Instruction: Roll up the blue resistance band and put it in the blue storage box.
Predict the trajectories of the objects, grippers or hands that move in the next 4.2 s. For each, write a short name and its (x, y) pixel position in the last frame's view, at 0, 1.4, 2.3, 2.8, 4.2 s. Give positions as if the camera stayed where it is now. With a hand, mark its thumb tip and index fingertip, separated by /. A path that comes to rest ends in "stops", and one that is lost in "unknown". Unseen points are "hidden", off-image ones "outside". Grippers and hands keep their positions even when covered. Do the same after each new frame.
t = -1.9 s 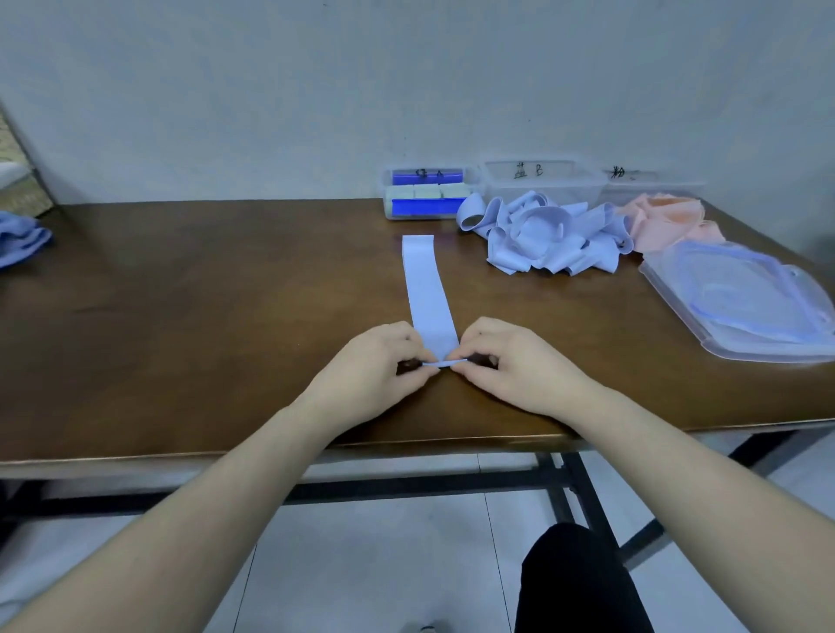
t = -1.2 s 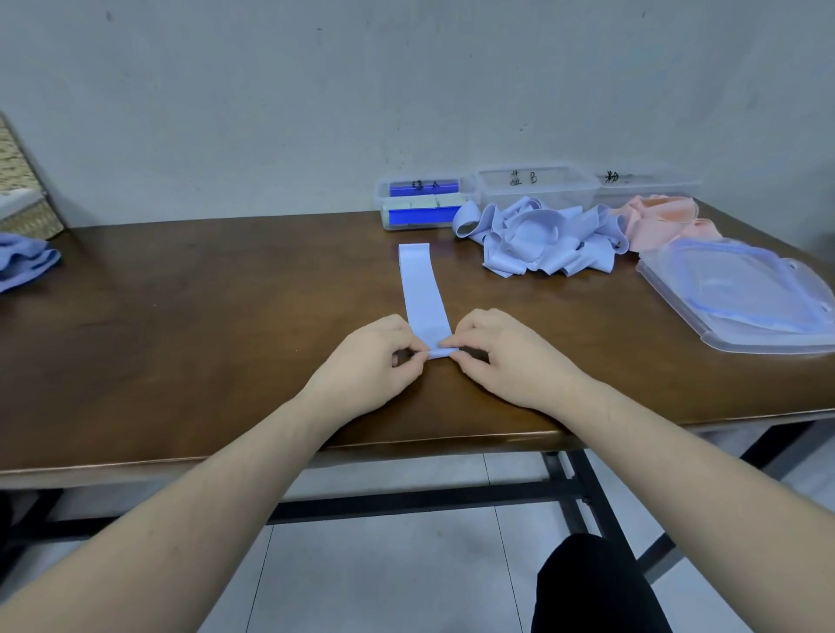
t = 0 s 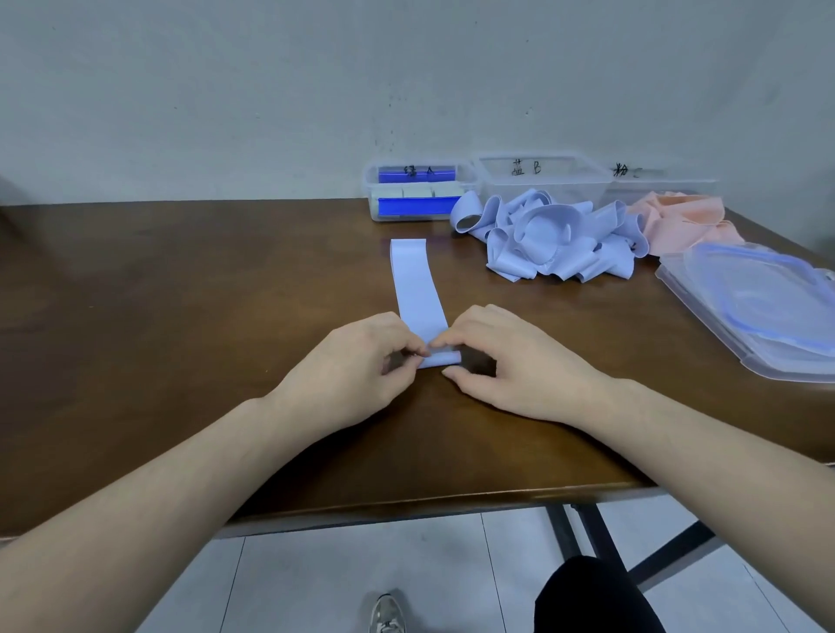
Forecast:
light blue resistance band: (420, 307) (417, 291) (418, 285) (425, 305) (422, 294)
left hand: (414, 356)/(427, 351) (418, 337)/(431, 322) (406, 323)/(418, 310) (425, 343)/(435, 335) (411, 320)/(424, 300)
right hand: (448, 367)/(430, 349) (440, 341)/(434, 328) (438, 319)/(424, 307) (441, 362)/(429, 338) (443, 320)/(426, 296)

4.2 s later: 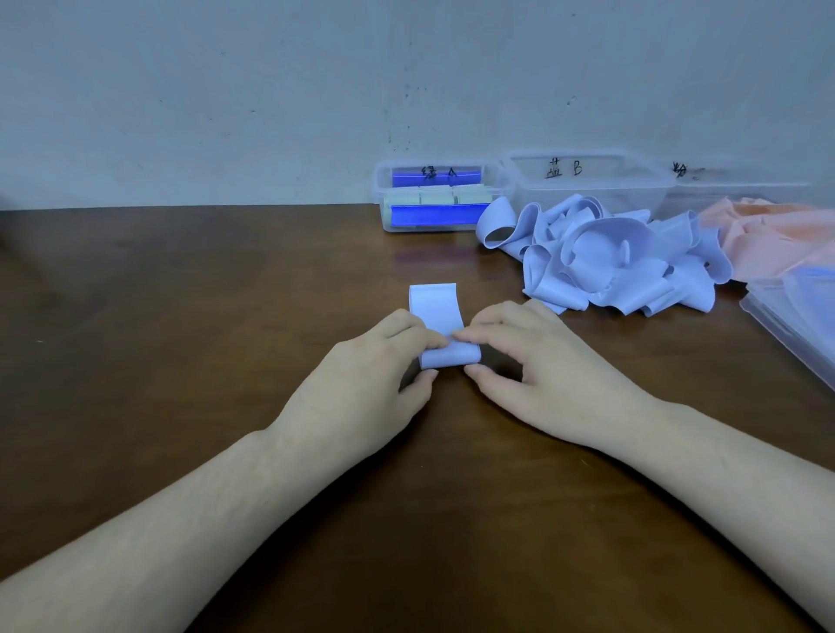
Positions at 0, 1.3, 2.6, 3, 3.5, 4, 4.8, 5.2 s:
light blue resistance band: (445, 334) (472, 399) (467, 366) (464, 355) (467, 335) (489, 328) (499, 190) (530, 139)
left hand: (431, 370)/(447, 343) (457, 437)/(470, 401) (441, 380)/(460, 361) (440, 374)/(463, 349) (442, 341)/(459, 319) (474, 319)/(497, 305) (494, 207)/(499, 154) (526, 155)/(531, 90)
right hand: (471, 369)/(449, 335) (492, 427)/(473, 397) (482, 384)/(467, 349) (480, 361)/(463, 337) (480, 351)/(463, 329) (481, 355)/(502, 330) (505, 213)/(497, 178) (532, 163)/(523, 143)

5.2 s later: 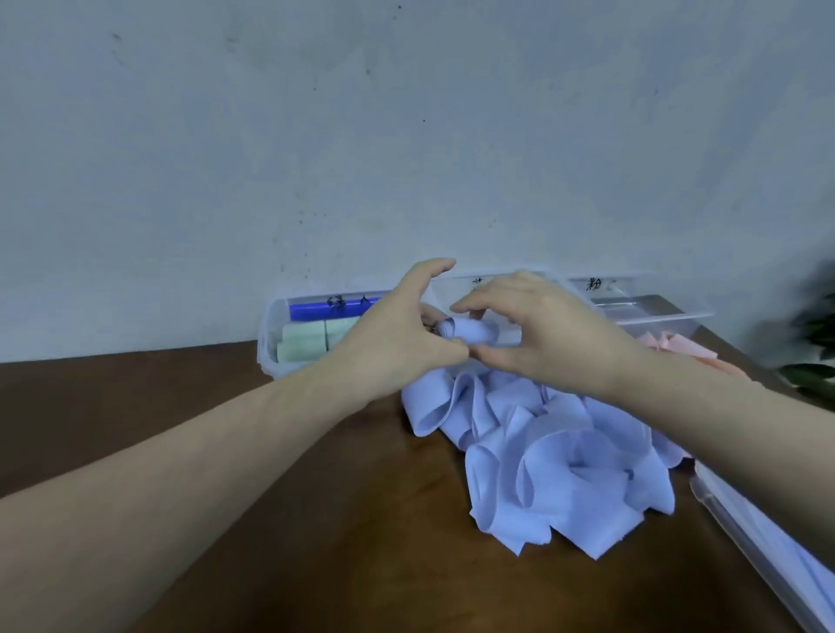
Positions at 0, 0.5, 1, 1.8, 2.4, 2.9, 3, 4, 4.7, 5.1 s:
light blue resistance band: (467, 332) (483, 295) (456, 311) stops
light blue resistance band: hidden hidden hidden hidden hidden hidden hidden (570, 498) outside (415, 555)
left hand: (462, 343)/(460, 258) (465, 297)/(462, 282) (451, 321)/(455, 331) (455, 321)/(456, 326) (458, 317)/(468, 310) (541, 376)/(529, 361) (587, 419)/(545, 387) (523, 528)/(511, 504) (363, 489)/(366, 452) (363, 417)/(348, 402)
right hand: (469, 348)/(455, 316) (488, 309)/(476, 293) (452, 319)/(447, 308) (448, 308)/(445, 296) (459, 300)/(457, 286) (523, 306)/(516, 315) (537, 329)/(527, 333) (604, 454)/(607, 478) outside/(469, 588) (446, 579)/(466, 599)

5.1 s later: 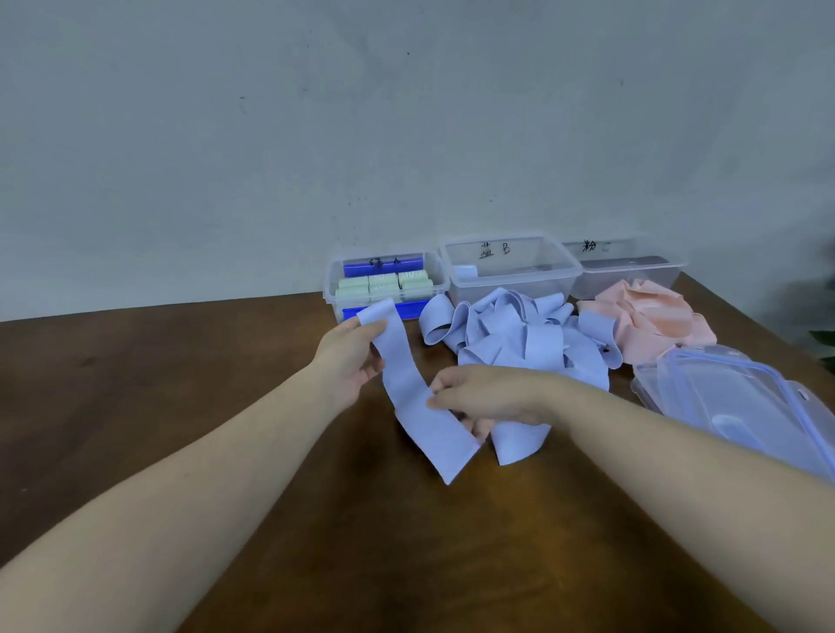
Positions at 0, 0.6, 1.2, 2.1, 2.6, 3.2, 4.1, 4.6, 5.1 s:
light blue resistance band: (414, 395) (410, 421) (403, 460) (399, 466) (400, 471) (399, 464) (395, 452) (394, 445) (394, 438)
left hand: (385, 320)/(378, 314) (384, 356)/(383, 335) (400, 508)/(408, 494) (395, 579)/(398, 573) (398, 587)/(404, 577) (396, 580)/(402, 566) (395, 545)/(397, 539) (395, 548)/(402, 535) (390, 544)/(398, 527)
right hand: (428, 400)/(438, 409) (429, 436)/(431, 452) (423, 508)/(421, 501) (423, 572)/(417, 570) (422, 582)/(410, 571) (422, 578)/(421, 560) (424, 554)/(413, 536) (424, 540)/(407, 528) (424, 534)/(414, 517)

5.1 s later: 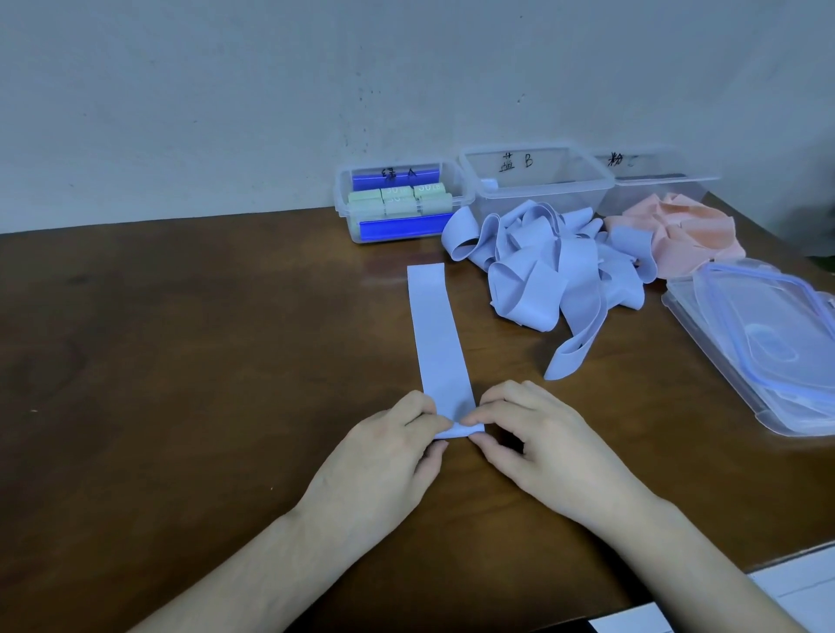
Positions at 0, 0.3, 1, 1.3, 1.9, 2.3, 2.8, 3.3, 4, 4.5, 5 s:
light blue resistance band: (438, 350) (439, 344) (437, 338) (441, 341) (432, 364) (432, 359) (431, 355) (429, 348) (429, 341) (428, 337) (427, 332)
left hand: (440, 450)/(447, 434) (440, 429)/(448, 424) (437, 427)/(445, 408) (438, 418)/(447, 410) (443, 435)/(452, 418) (438, 437)/(442, 427) (435, 423)/(441, 408) (429, 414)/(439, 398) (426, 387)/(437, 373) (424, 378)/(433, 366) (421, 375)/(430, 360)
right hand: (477, 439)/(463, 424) (473, 418)/(457, 414) (467, 414)/(451, 394) (464, 412)/(449, 402) (467, 438)/(451, 424) (464, 429)/(451, 414) (458, 421)/(447, 404) (459, 409)/(444, 391) (457, 392)/(446, 376) (455, 382)/(441, 369) (453, 369)/(438, 355)

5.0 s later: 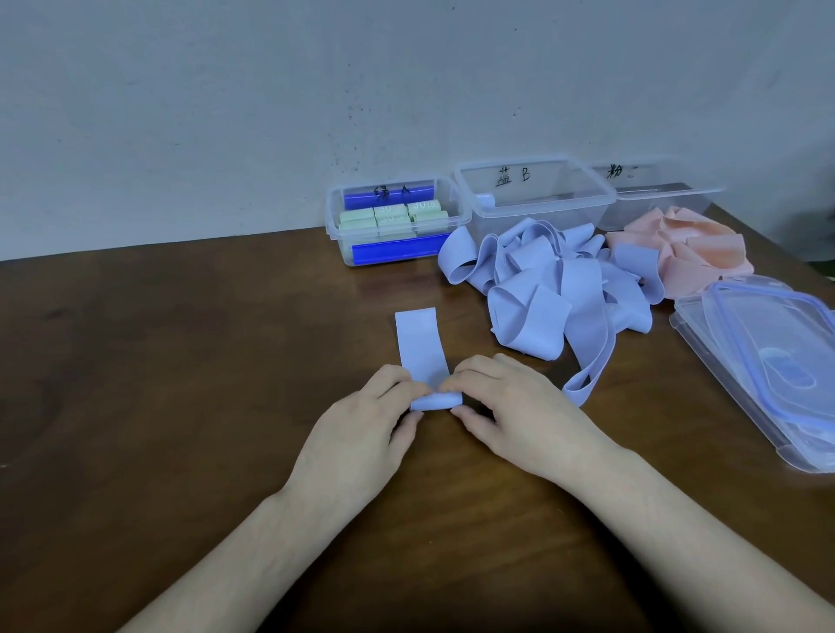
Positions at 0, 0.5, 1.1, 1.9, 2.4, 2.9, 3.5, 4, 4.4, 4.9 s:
light blue resistance band: (425, 367) (425, 360) (427, 367) (432, 424) (431, 417) (433, 406) (433, 392) (430, 377) (444, 394) (489, 400)
left hand: (419, 414)/(429, 398) (419, 403)/(427, 383) (418, 405)/(426, 385) (430, 471)/(429, 444) (427, 457)/(429, 430) (422, 431)/(427, 408) (414, 422)/(423, 396) (411, 391)/(421, 367) (415, 390)/(447, 363) (499, 403)/(494, 328)
right hand: (453, 406)/(437, 390) (451, 396)/(433, 372) (447, 397)/(436, 383) (458, 455)/(441, 431) (454, 438)/(441, 419) (450, 422)/(436, 399) (445, 399)/(431, 376) (443, 383)/(428, 362) (444, 418)/(452, 392) (469, 444)/(475, 357)

